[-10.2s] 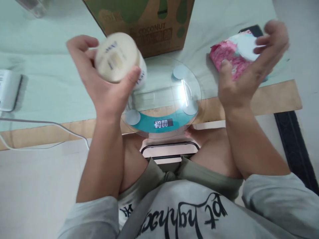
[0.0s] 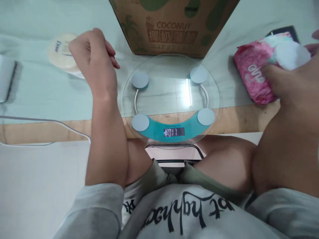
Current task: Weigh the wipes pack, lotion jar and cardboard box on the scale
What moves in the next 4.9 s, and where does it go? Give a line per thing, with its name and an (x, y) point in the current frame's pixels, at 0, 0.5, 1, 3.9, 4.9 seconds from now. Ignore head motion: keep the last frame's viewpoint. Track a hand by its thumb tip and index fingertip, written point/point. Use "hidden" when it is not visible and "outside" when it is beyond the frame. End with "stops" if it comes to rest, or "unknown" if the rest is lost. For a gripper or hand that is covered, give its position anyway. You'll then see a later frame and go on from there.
pink wet wipes pack: (269, 66) (265, 67) (256, 68) stops
Dove lotion jar: (69, 56) (69, 56) (69, 56) (166, 64) (188, 92)
left hand: (98, 37)/(112, 57) (94, 30)/(109, 54) unknown

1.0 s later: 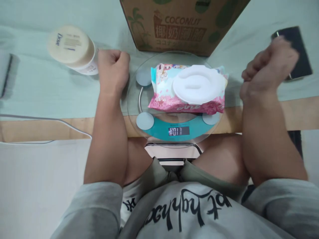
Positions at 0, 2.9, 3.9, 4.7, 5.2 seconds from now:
Dove lotion jar: (75, 50) (178, 58) (197, 89) stops

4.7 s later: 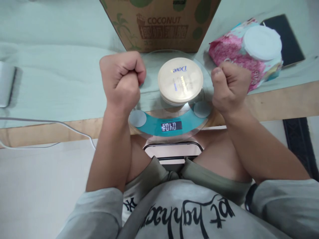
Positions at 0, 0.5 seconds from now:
left hand: (139, 73)/(138, 84) (155, 53)/(161, 63)
right hand: (218, 67)/(226, 87) (215, 70)/(219, 88)

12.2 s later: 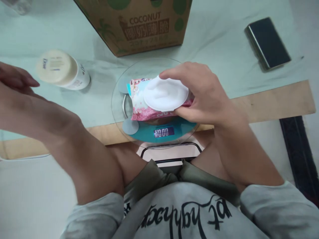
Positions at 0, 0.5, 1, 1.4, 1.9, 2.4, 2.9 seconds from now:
pink wet wipes pack: (160, 99) (234, 56) (236, 63) stops
Dove lotion jar: (64, 70) (62, 70) (62, 66) (152, 84) (163, 93) stops
right hand: (177, 104)/(157, 80) (226, 52)/(254, 24) (200, 57)/(221, 20) (202, 59)/(206, 35) (202, 55)/(199, 50) (215, 51)/(207, 54) (216, 52)/(207, 54)

